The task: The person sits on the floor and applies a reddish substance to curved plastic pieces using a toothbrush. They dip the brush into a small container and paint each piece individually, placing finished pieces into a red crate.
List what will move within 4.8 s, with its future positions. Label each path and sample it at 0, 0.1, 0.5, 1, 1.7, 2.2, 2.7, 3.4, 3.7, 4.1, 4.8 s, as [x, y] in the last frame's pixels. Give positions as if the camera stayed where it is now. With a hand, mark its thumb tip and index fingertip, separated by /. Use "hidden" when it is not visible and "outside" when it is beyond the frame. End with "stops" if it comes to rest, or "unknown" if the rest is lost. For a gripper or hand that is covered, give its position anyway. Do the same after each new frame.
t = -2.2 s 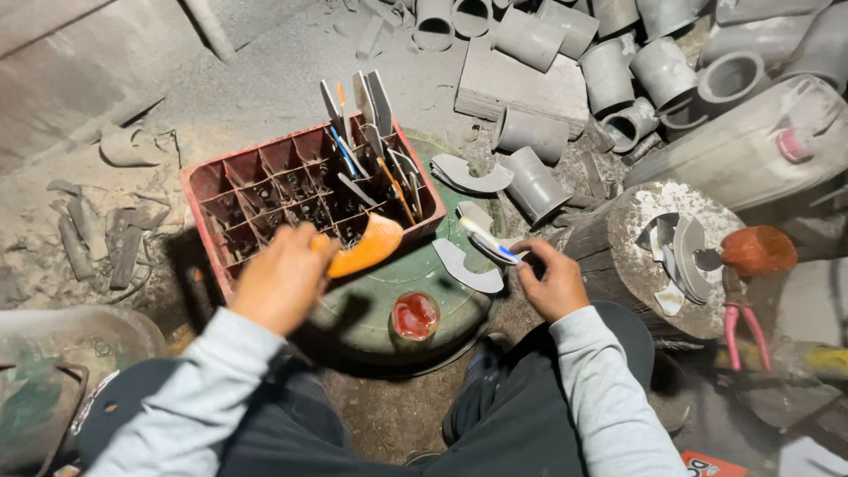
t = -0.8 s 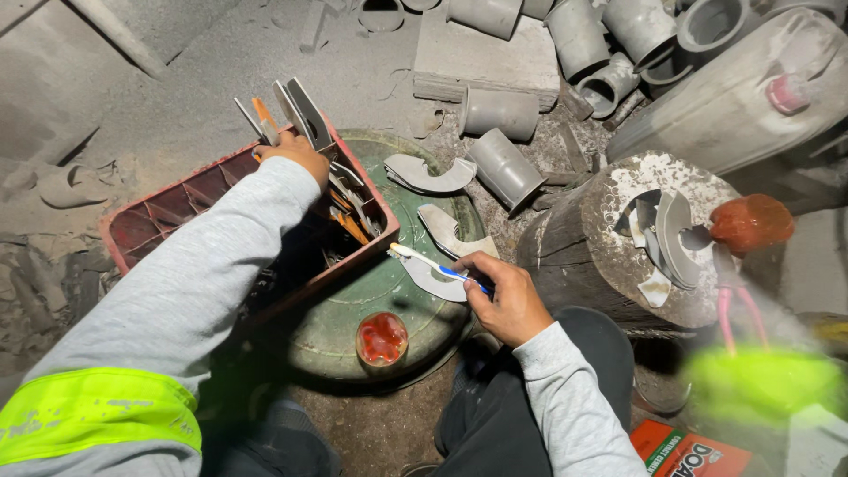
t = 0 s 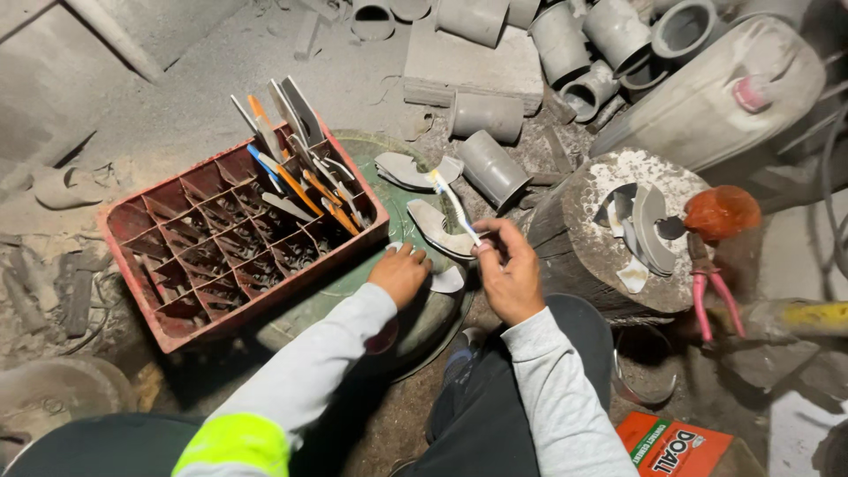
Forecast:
blue and white toothbrush: [458, 211] [457, 217] [459, 216] [465, 238] [483, 290] [466, 309] [400, 321] [404, 321] [433, 357] [399, 307] [403, 325]
gray curved plastic piece: [437, 280] [438, 280] [438, 276] [413, 303] [441, 445] [442, 463] [277, 298] [292, 297] [299, 294] [322, 308] [339, 335]
left hand: [418, 274]/[425, 266] [422, 268]/[428, 260] [418, 270]/[426, 259] [386, 345]/[390, 298] [354, 435]/[392, 448] outside/[404, 468] [265, 341]/[276, 312] [265, 329]/[285, 300] [272, 329]/[291, 299] [277, 328]/[309, 312] [288, 344]/[320, 332]
right hand: [483, 243]/[477, 230] [482, 247]/[475, 233] [485, 245]/[476, 231] [449, 265]/[433, 257] [487, 359]/[419, 348] [473, 386]/[408, 379] [427, 335]/[416, 309] [426, 336]/[425, 313] [453, 369]/[453, 352] [431, 332]/[422, 316] [455, 329]/[425, 314]

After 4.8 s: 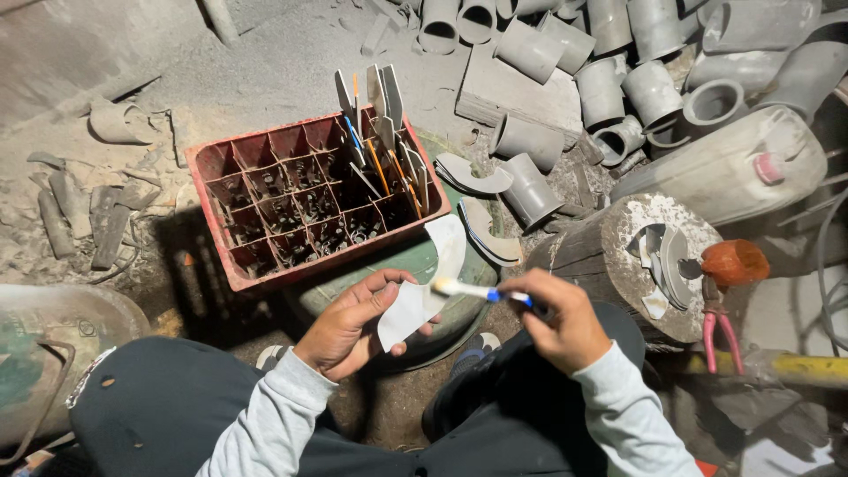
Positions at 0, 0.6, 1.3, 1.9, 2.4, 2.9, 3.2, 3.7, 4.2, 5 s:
blue and white toothbrush: [482, 293] [506, 287] [507, 276] [525, 261] [509, 275] [514, 254] [447, 295] [443, 298] [474, 329] [516, 257]
gray curved plastic piece: [435, 288] [456, 320] [455, 316] [463, 313] [460, 319] [443, 292] [420, 279] [418, 280] [418, 274] [439, 295]
left hand: [391, 286]/[416, 283] [413, 306]/[438, 308] [409, 304]/[436, 308] [414, 310]/[440, 312] [414, 310]/[437, 311] [390, 298]/[412, 293] [377, 285]/[398, 279] [381, 284]/[400, 281] [380, 282]/[398, 276] [386, 286]/[413, 284]
right hand: [530, 304]/[507, 285] [552, 299]/[534, 279] [553, 291]/[532, 267] [562, 284]/[546, 261] [551, 294]/[532, 269] [543, 269]/[530, 248] [469, 305]/[454, 288] [461, 305]/[450, 288] [499, 336]/[489, 321] [556, 283]/[538, 258]

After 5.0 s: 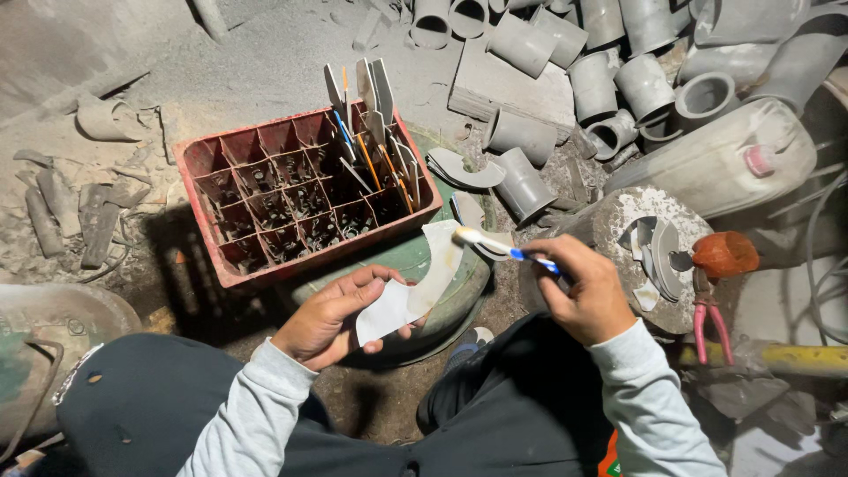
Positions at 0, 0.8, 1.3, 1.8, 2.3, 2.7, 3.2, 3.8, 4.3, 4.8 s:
blue and white toothbrush: [506, 249] [513, 243] [484, 281] [518, 244] [475, 296] [527, 269] [495, 265] [472, 223] [427, 295] [451, 308]
gray curved plastic piece: [429, 288] [437, 297] [434, 292] [450, 304] [431, 281] [417, 263] [406, 340] [367, 267] [355, 260] [356, 260]
left hand: [376, 279]/[404, 276] [388, 287]/[417, 290] [388, 284]/[414, 284] [400, 296]/[423, 297] [384, 281]/[408, 276] [393, 310]/[410, 262] [373, 321]/[428, 326] [350, 279]/[360, 271] [344, 265]/[350, 258] [344, 258]/[358, 257]
right hand: [546, 274]/[528, 249] [552, 267]/[536, 241] [529, 298]/[504, 274] [554, 268]/[537, 243] [514, 316]/[493, 292] [495, 305]/[486, 290] [491, 309]/[484, 314] [484, 249]/[484, 241] [447, 308]/[446, 295] [479, 312]/[476, 305]

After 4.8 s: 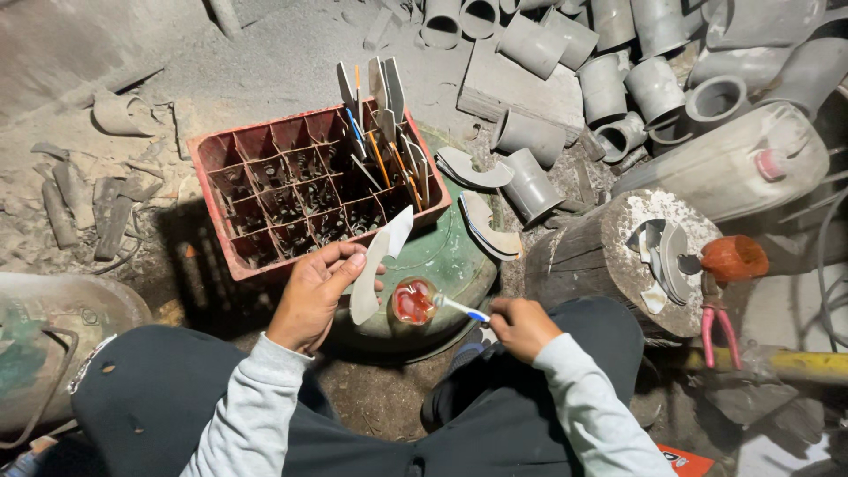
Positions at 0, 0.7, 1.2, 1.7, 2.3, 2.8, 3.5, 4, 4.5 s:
blue and white toothbrush: [464, 309] [485, 264] [510, 249] [475, 285] [512, 259] [518, 260] [502, 289] [500, 271] [511, 258]
gray curved plastic piece: [372, 260] [405, 280] [408, 280] [407, 279] [412, 289] [414, 292] [409, 282] [419, 288] [421, 289]
left hand: [360, 257]/[374, 256] [388, 272]/[406, 275] [391, 274]/[411, 277] [390, 273]/[409, 276] [394, 279]/[417, 281] [394, 281]/[419, 282] [392, 274]/[410, 279] [401, 285]/[421, 286] [403, 289]/[420, 286]
right hand: [491, 313]/[489, 306] [500, 286]/[497, 274] [527, 272]/[527, 259] [502, 298]/[495, 281] [530, 277]/[526, 265] [542, 276]/[537, 261] [525, 304]/[519, 290] [529, 285]/[524, 270] [530, 279]/[526, 266]

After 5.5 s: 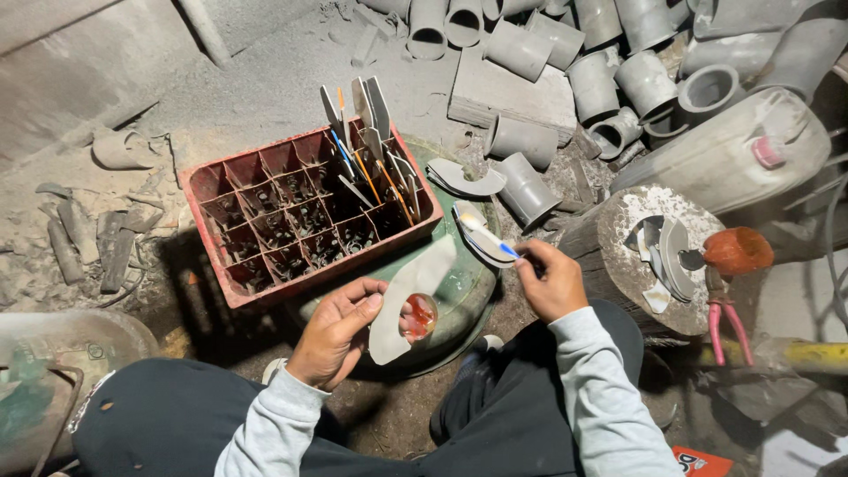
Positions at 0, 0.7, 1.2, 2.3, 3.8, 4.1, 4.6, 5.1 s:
blue and white toothbrush: [498, 242] [467, 244] [478, 235] [504, 220] [496, 227] [496, 228] [549, 209] [600, 200]
gray curved plastic piece: [399, 291] [395, 279] [393, 282] [357, 144] [359, 169] stops
left hand: [377, 298]/[393, 290] [375, 297]/[393, 283] [371, 295]/[390, 282] [372, 173]/[344, 144] [352, 203]/[332, 183] [340, 156]/[339, 135] [422, 308]/[423, 298] [481, 243]/[484, 239]
right hand: [519, 262]/[517, 253] [487, 267]/[479, 256] [499, 252]/[493, 243] [493, 245]/[495, 240] [488, 256]/[488, 246] [487, 260]/[488, 249] [534, 231]/[530, 227] [582, 220]/[566, 213]

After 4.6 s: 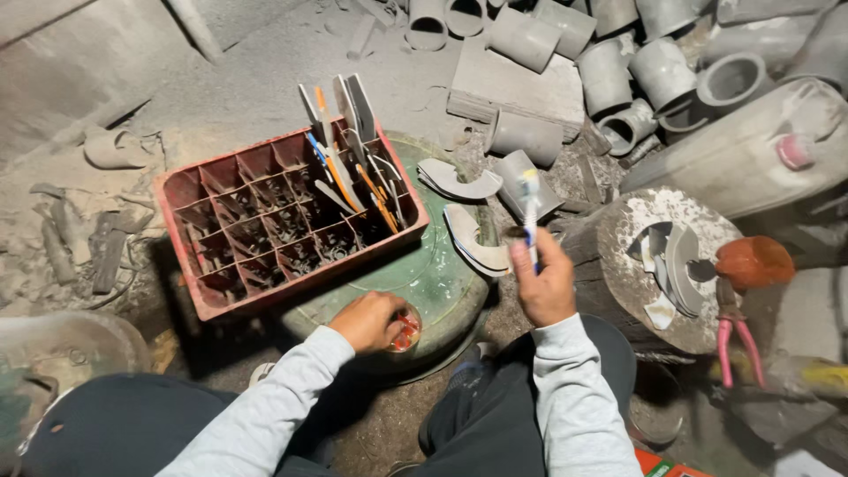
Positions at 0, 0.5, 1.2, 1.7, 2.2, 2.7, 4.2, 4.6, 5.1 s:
blue and white toothbrush: [531, 219] [585, 209] [596, 208] [515, 226] [418, 316] [445, 335] [452, 302] [475, 284] [478, 291]
gray curved plastic piece: [468, 242] [471, 241] [482, 243] [406, 276] [331, 327] [317, 312] [377, 321] [377, 315] [371, 320]
left hand: [403, 321]/[405, 309] [472, 248]/[476, 243] [463, 244]/[468, 244] [392, 264]/[409, 266] [316, 325]/[335, 308] [305, 306]/[333, 297] [359, 315]/[388, 313] [360, 313]/[389, 309] [352, 311]/[386, 309]
right hand: [514, 243]/[512, 237] [565, 231]/[550, 222] [574, 231]/[556, 223] [523, 255]/[519, 247] [447, 329]/[434, 305] [464, 339]/[466, 322] [461, 330]/[460, 314] [487, 317]/[488, 304] [500, 319]/[497, 305]

